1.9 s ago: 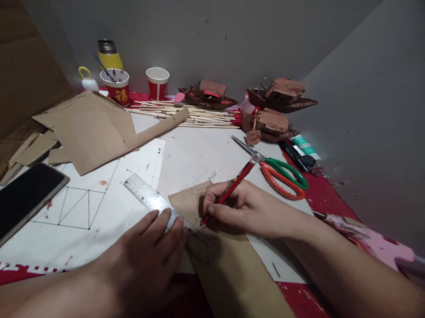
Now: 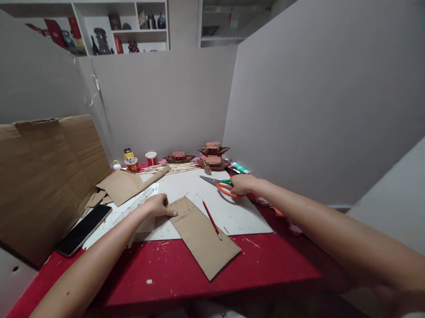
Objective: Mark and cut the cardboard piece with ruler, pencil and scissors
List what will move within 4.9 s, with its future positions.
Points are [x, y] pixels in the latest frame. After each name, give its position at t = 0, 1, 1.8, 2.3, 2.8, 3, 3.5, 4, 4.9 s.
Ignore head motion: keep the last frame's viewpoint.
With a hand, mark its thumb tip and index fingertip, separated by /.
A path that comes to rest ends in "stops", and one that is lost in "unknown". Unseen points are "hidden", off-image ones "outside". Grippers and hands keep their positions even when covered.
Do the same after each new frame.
scissors with orange and green handles: [221, 185] [221, 157] [222, 171] [206, 200] [208, 206] [207, 204] [208, 205] stops
cardboard piece with pencil lines: [201, 235] [178, 169] [163, 146] [152, 133] [157, 144] [158, 147] stops
left hand: [171, 208]/[169, 203] [169, 183]/[170, 181] [183, 163]/[181, 169] [173, 156]/[173, 161] [179, 165]/[180, 168] [180, 167]/[180, 173] [180, 168]/[180, 175] [176, 167]/[179, 165] [182, 173]/[181, 175]
right hand: [226, 190]/[228, 187] [202, 150]/[198, 150] [208, 176]/[211, 180] [205, 208]/[197, 206] [212, 213]/[200, 217] [210, 211]/[204, 217] [207, 213]/[208, 218] [208, 213]/[205, 220] [207, 212]/[210, 220]

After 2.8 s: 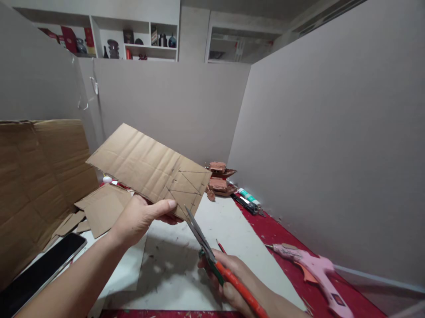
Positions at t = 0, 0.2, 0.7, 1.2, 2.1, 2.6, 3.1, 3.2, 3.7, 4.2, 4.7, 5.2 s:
scissors with orange and green handles: [214, 261] [214, 261] [214, 263] [214, 265] [213, 266] [214, 267] [214, 268] [214, 268] [214, 269] [214, 271] [214, 266] [216, 267]
cardboard piece with pencil lines: [150, 170] [152, 172] [154, 173] [155, 175] [155, 172] [157, 172] [158, 173] [158, 173] [159, 173] [159, 174] [157, 171] [165, 175]
left hand: [178, 203]/[179, 204] [179, 205]/[179, 212] [179, 207]/[179, 215] [173, 204]/[178, 199] [181, 214]/[180, 216] [183, 216]/[181, 217] [181, 217]/[181, 220] [181, 218]/[181, 220] [182, 219]/[182, 221] [182, 218]/[182, 220] [176, 204]/[175, 202] [182, 210]/[183, 208]
right hand: [222, 287]/[201, 276] [221, 288]/[207, 281] [216, 290]/[213, 285] [218, 288]/[208, 285] [215, 286]/[216, 289] [214, 289]/[215, 292] [213, 287]/[213, 291] [213, 287]/[213, 291] [212, 287]/[218, 296] [210, 287]/[220, 301] [211, 281]/[219, 296] [213, 284]/[225, 299]

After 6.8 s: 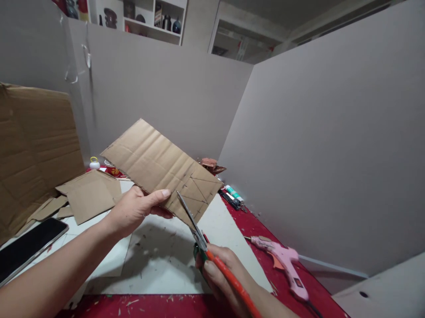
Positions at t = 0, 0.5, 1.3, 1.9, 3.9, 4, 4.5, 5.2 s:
cardboard piece with pencil lines: [161, 170] [166, 169] [169, 169] [171, 169] [136, 147] [144, 152] [156, 160] [158, 163]
left hand: [172, 193]/[175, 196] [181, 197]/[178, 211] [180, 198]/[177, 220] [184, 202]/[184, 216] [142, 168]/[135, 179] [150, 177]/[137, 190] [158, 186]/[153, 190] [159, 186]/[156, 188]
right hand: [205, 264]/[209, 275] [203, 264]/[200, 271] [203, 266]/[213, 281] [206, 267]/[201, 276] [209, 271]/[212, 275] [208, 273]/[211, 276] [212, 269]/[208, 275] [210, 269]/[212, 279]

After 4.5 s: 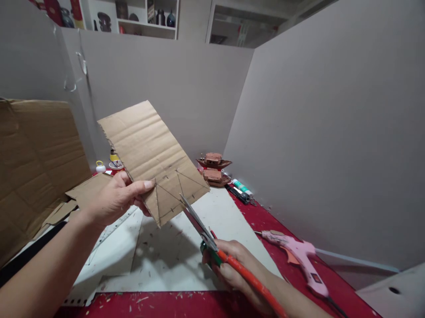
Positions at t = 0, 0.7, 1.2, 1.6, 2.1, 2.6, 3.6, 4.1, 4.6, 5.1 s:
cardboard piece with pencil lines: [152, 160] [155, 163] [155, 162] [159, 165] [158, 163] [160, 163] [161, 163] [166, 168] [166, 168] [168, 170]
left hand: [156, 186]/[152, 190] [157, 186]/[155, 188] [166, 201]/[168, 183] [168, 203]/[172, 178] [168, 202]/[172, 178] [168, 205]/[173, 184] [167, 209]/[173, 179] [171, 213]/[179, 183] [173, 215]/[181, 189] [176, 213]/[181, 197]
right hand: [217, 267]/[215, 272] [214, 267]/[218, 277] [212, 268]/[216, 277] [212, 269]/[218, 278] [217, 272]/[213, 277] [212, 271]/[213, 277] [212, 272]/[223, 278] [211, 269]/[226, 278] [210, 269]/[223, 280] [209, 266]/[228, 280]

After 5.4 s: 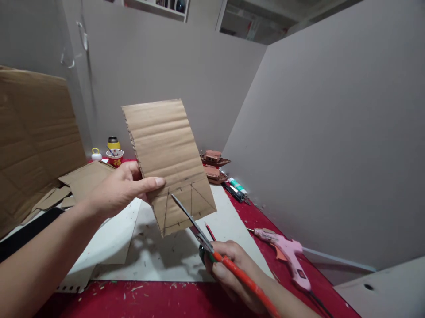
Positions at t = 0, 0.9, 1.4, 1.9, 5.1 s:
left hand: [164, 187]/[160, 183] [169, 186]/[165, 188] [169, 187]/[162, 190] [170, 192]/[160, 195] [161, 186]/[150, 188]
right hand: [213, 265]/[222, 275] [211, 271]/[225, 280] [214, 271]/[220, 283] [215, 269]/[223, 286] unknown

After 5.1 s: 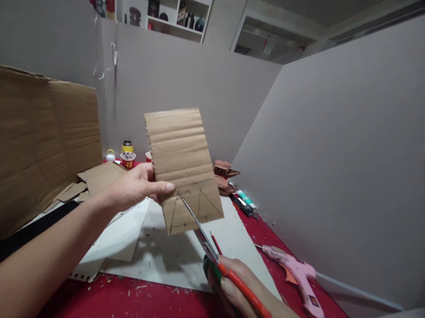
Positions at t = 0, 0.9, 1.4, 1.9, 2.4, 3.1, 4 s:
scissors with orange and green handles: hidden [227, 263] [227, 263] [227, 263] [213, 255] [199, 248] [205, 248]
cardboard piece with pencil lines: [183, 169] [203, 190] [204, 197] [206, 201] [208, 207] [180, 162] [107, 99]
left hand: [177, 188]/[165, 189] [207, 211]/[205, 206] [213, 219]/[207, 206] [212, 222]/[207, 223] [220, 229]/[212, 208] [184, 177]/[179, 177] [132, 141]/[131, 148]

